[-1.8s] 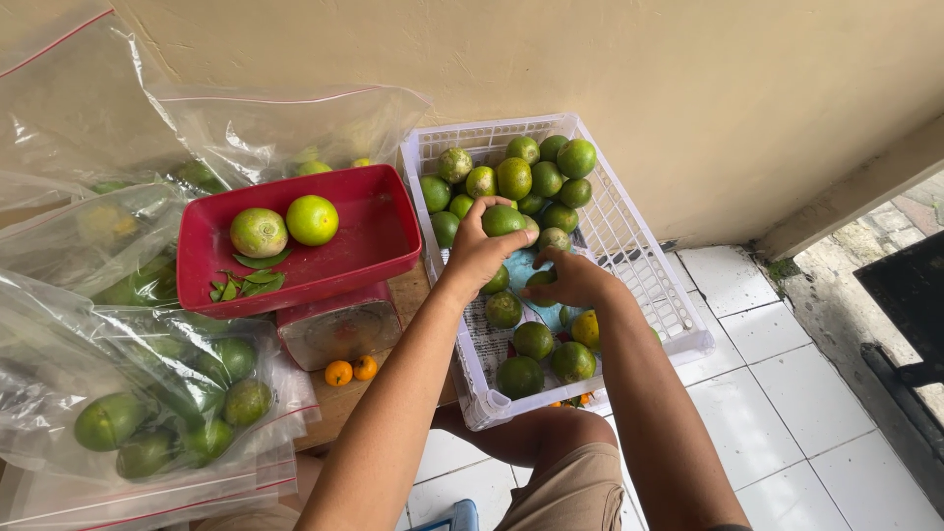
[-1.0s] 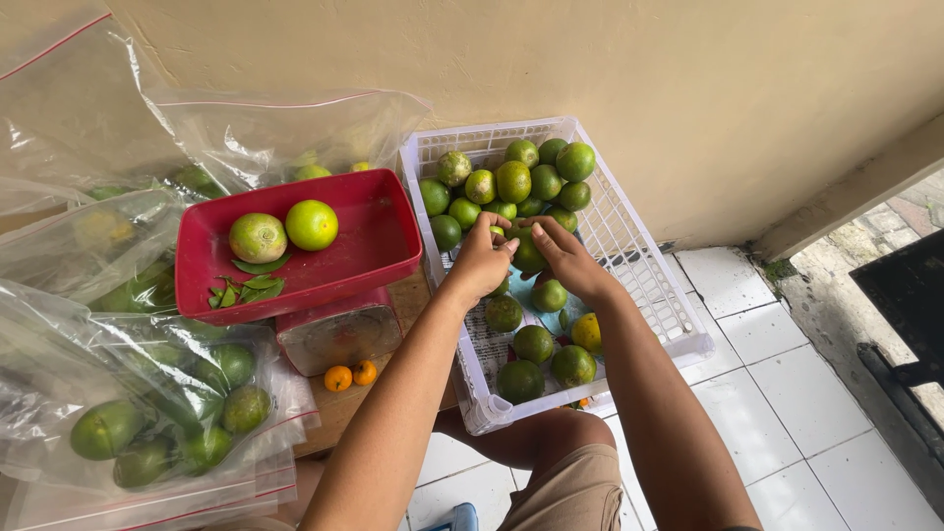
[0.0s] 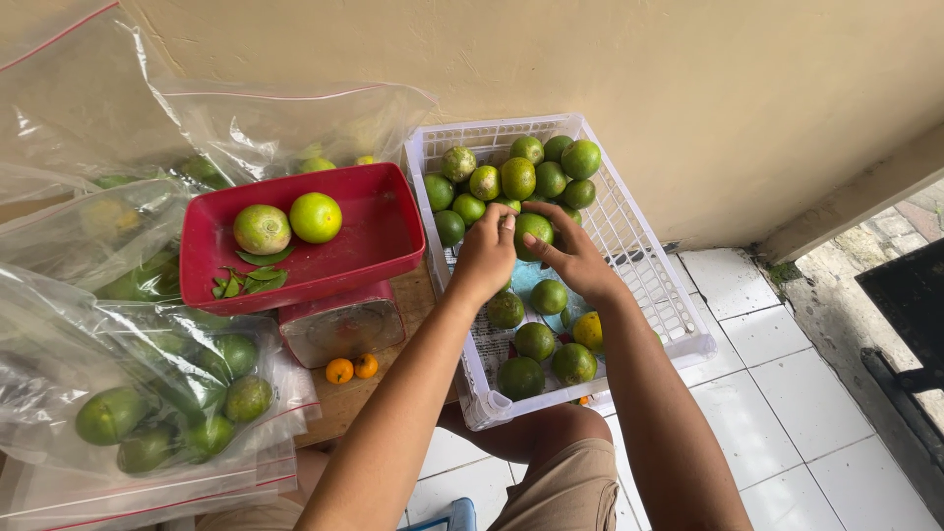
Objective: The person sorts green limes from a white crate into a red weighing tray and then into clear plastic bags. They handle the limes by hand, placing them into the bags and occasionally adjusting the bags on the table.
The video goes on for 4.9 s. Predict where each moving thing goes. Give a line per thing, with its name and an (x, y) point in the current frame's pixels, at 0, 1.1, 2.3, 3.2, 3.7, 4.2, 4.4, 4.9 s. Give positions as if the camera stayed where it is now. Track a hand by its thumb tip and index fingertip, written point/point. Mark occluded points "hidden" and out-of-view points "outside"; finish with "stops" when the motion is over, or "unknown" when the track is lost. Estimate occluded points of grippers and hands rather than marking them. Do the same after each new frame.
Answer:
large bright green lime: (531, 235) (309, 252) (271, 268) (259, 272) stops
mottled green lime: (504, 308) (504, 308) (504, 308) (504, 308) hidden hidden hidden (534, 313)
olive green lime: (534, 341) (534, 341) (534, 341) (534, 341) (534, 341) (533, 309) (546, 278) (567, 252)
left hand: (504, 220)/(516, 217) (212, 302)/(214, 277) (232, 304)/(236, 276) (481, 322)/(491, 308) (497, 321)/(510, 303) (494, 316)/(509, 293) (494, 323)/(503, 301) (547, 338)/(515, 289)
right hand: (522, 238)/(525, 203) (288, 264)/(302, 214) (278, 274)/(273, 250) (500, 252)/(498, 237) (518, 336)/(531, 323) (519, 299)/(531, 295) (556, 257)/(547, 258) (588, 230)/(556, 234)

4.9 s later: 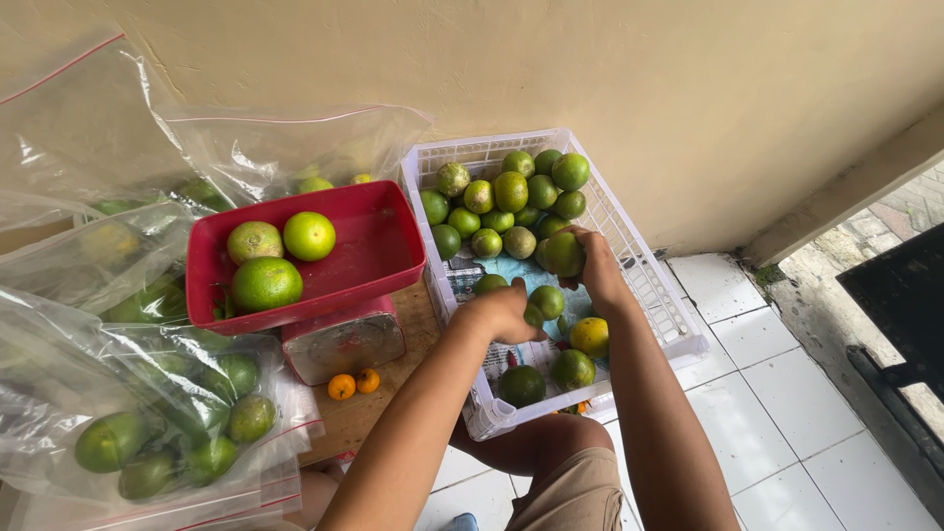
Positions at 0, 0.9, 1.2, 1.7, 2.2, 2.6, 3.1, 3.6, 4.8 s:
mottled green lime: (533, 316) (514, 243) (515, 243) (508, 239) (507, 240) (501, 235) (501, 236) (504, 232) (502, 247)
olive green lime: (563, 254) (553, 241) (556, 238) stops
left hand: (547, 340)/(513, 293) (517, 216)/(514, 228) (511, 217)/(514, 231) (523, 223)/(514, 227) (489, 208)/(512, 212) (532, 248)/(510, 213) (527, 259)/(505, 215) (531, 254)/(500, 213) (479, 211)/(509, 227)
right hand: (582, 231)/(551, 237) (562, 220)/(548, 221) (571, 215)/(553, 216) (538, 265)/(557, 212) (536, 264)/(543, 220) (547, 231)/(550, 215) (588, 211)/(554, 210) (532, 245)/(576, 212) (588, 210)/(556, 215)

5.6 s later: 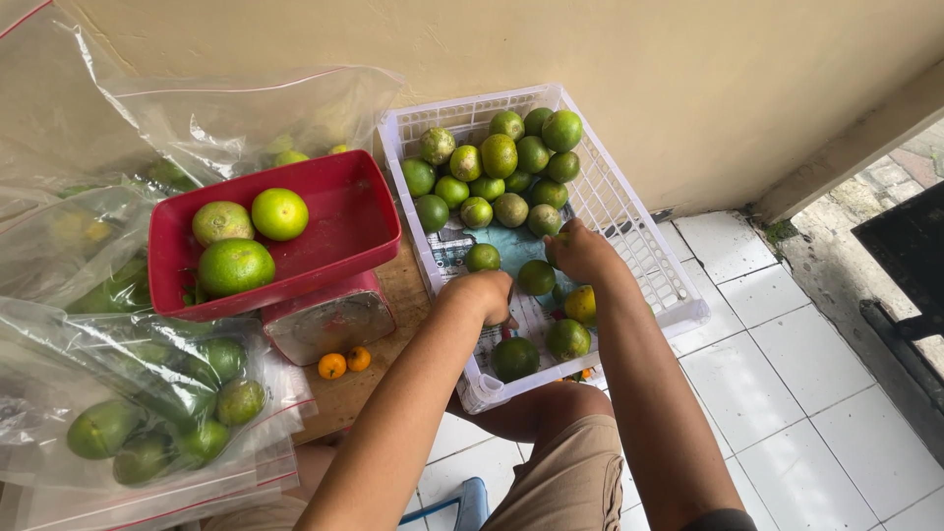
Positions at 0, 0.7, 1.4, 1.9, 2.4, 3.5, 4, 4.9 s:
large dark green lime: (515, 358) (515, 358) (525, 344) (528, 305) (521, 285) (507, 226) (507, 220) (510, 217)
olive green lime: (529, 229) (508, 245) (508, 245) (508, 245) (508, 245) hidden hidden hidden
green lime with pale patch: (568, 339) (568, 339) (568, 339) (568, 339) (568, 339) (551, 228) (551, 217) (554, 214)
left hand: (512, 326)/(497, 312) (506, 286)/(490, 258) (521, 321)/(516, 308) (530, 335)/(529, 277) (503, 303)/(514, 263) (521, 249)/(487, 213) (516, 205)/(503, 201) (501, 186)/(506, 190)
right hand: (548, 240)/(566, 237) (538, 257)/(541, 241) (555, 331)/(560, 318) (541, 322)/(559, 317) (511, 312)/(527, 291) (572, 191)/(559, 207) (530, 220)/(551, 194) (548, 206)/(564, 183)

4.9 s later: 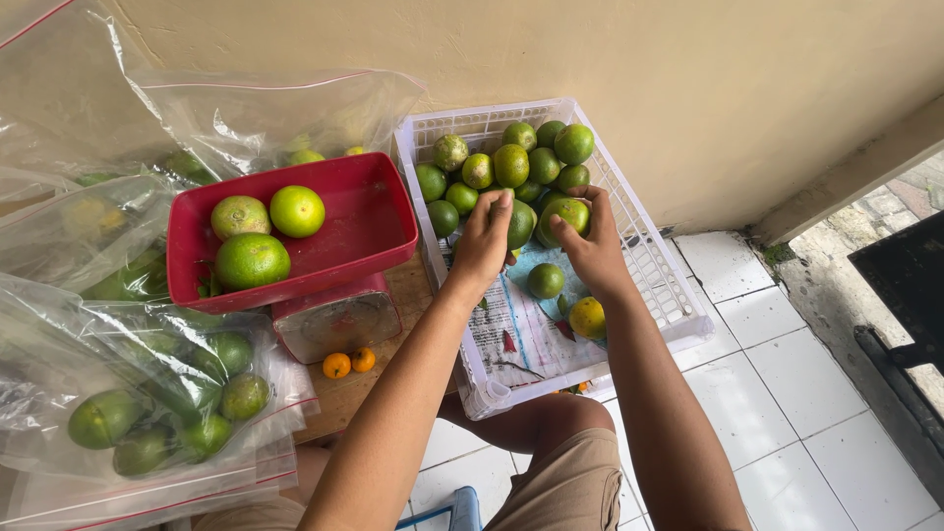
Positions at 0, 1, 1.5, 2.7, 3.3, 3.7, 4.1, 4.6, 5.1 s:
large dark green lime: (518, 223) (514, 216) (514, 217) (515, 216) (502, 212) (494, 209) (505, 211) (526, 219) (545, 217)
green lime with pale patch: (565, 220) (570, 218) (573, 221) (562, 229) (563, 221) (525, 264) (519, 298) stops
left hand: (510, 192)/(514, 197) (538, 243)/(514, 193) (534, 243)/(498, 194) (543, 240)/(519, 189) (541, 231)/(505, 190) (524, 222)/(475, 195) (536, 232)/(500, 184) (542, 248)/(530, 183) (541, 250)/(530, 195)
right hand: (555, 213)/(571, 192) (557, 214)/(577, 192) (573, 210)/(564, 196) (585, 192)/(550, 205) (540, 211)/(558, 203) (510, 293)/(523, 247) (523, 269)/(514, 262) (531, 215)/(533, 193) (533, 212)/(543, 192)

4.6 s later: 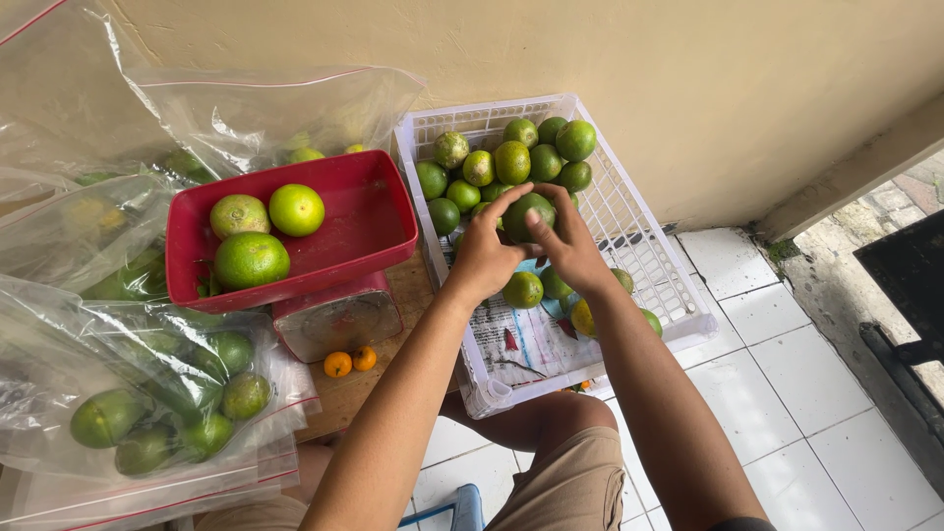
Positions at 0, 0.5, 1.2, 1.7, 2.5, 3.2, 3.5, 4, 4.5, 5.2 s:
large dark green lime: (527, 215) (546, 213) (486, 227) (310, 242) (300, 254) stops
mottled green lime: hidden hidden (438, 310) hidden hidden hidden hidden hidden hidden (500, 234)
olive green lime: hidden hidden (492, 261) (492, 261) (492, 261) (492, 261) (505, 256) (500, 258) (505, 253) (514, 222)
left hand: (543, 245)/(531, 179) (542, 247)/(531, 192) (389, 301)/(378, 264) (250, 284)/(257, 258) (231, 287)/(241, 270) (506, 302)/(512, 281) (484, 272)/(489, 243) (473, 274)/(477, 270) (470, 297)/(475, 258) (494, 203)/(494, 206)
right hand: (532, 211)/(535, 189) (534, 209)/(544, 188) (481, 234)/(497, 184) (295, 242)/(332, 208) (305, 230)/(321, 220) (524, 221)/(532, 207) (503, 267)/(492, 226) (493, 281)/(500, 247) (498, 273)/(514, 236) (541, 174)/(517, 205)

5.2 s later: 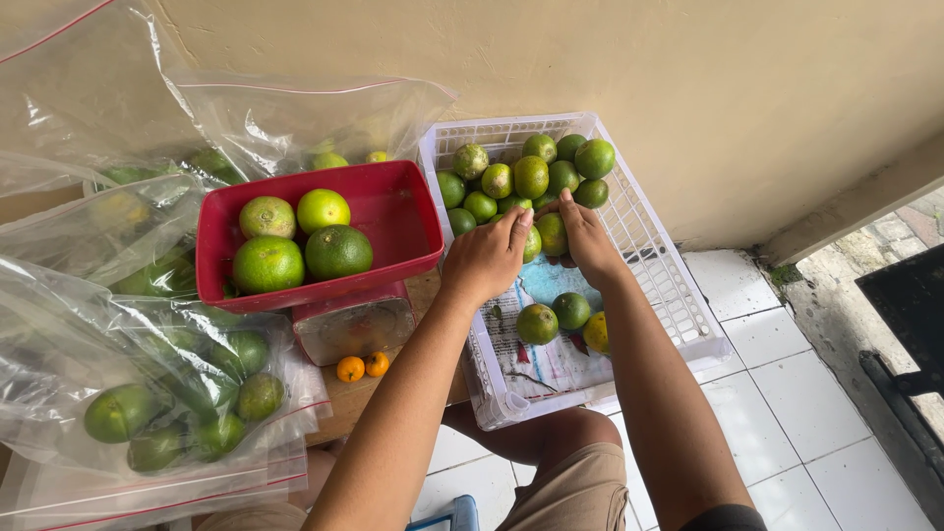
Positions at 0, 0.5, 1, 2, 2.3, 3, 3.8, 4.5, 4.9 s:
mottled green lime: (528, 243) (520, 238) (517, 235) (519, 229) (516, 228) (511, 224) (518, 220) (516, 220) (515, 228)
olive green lime: (552, 233) (548, 224) (550, 215) (555, 209) (556, 212) (554, 219) (561, 211) (555, 217) (540, 278)
left hand: (527, 213)/(522, 216) (537, 213)/(515, 230) (520, 259)/(508, 215) (511, 257)/(523, 209) (530, 239)/(521, 211) (531, 221)/(514, 209) (520, 248)/(517, 198) (528, 244)/(508, 199) (523, 253)/(509, 209)
right hand: (568, 186)/(541, 216) (546, 211)/(534, 205) (531, 211)/(549, 196) (536, 207)/(558, 185) (560, 193)/(552, 194) (560, 192)/(545, 206) (549, 194)/(552, 196) (561, 190)/(547, 202) (528, 266)/(533, 261)

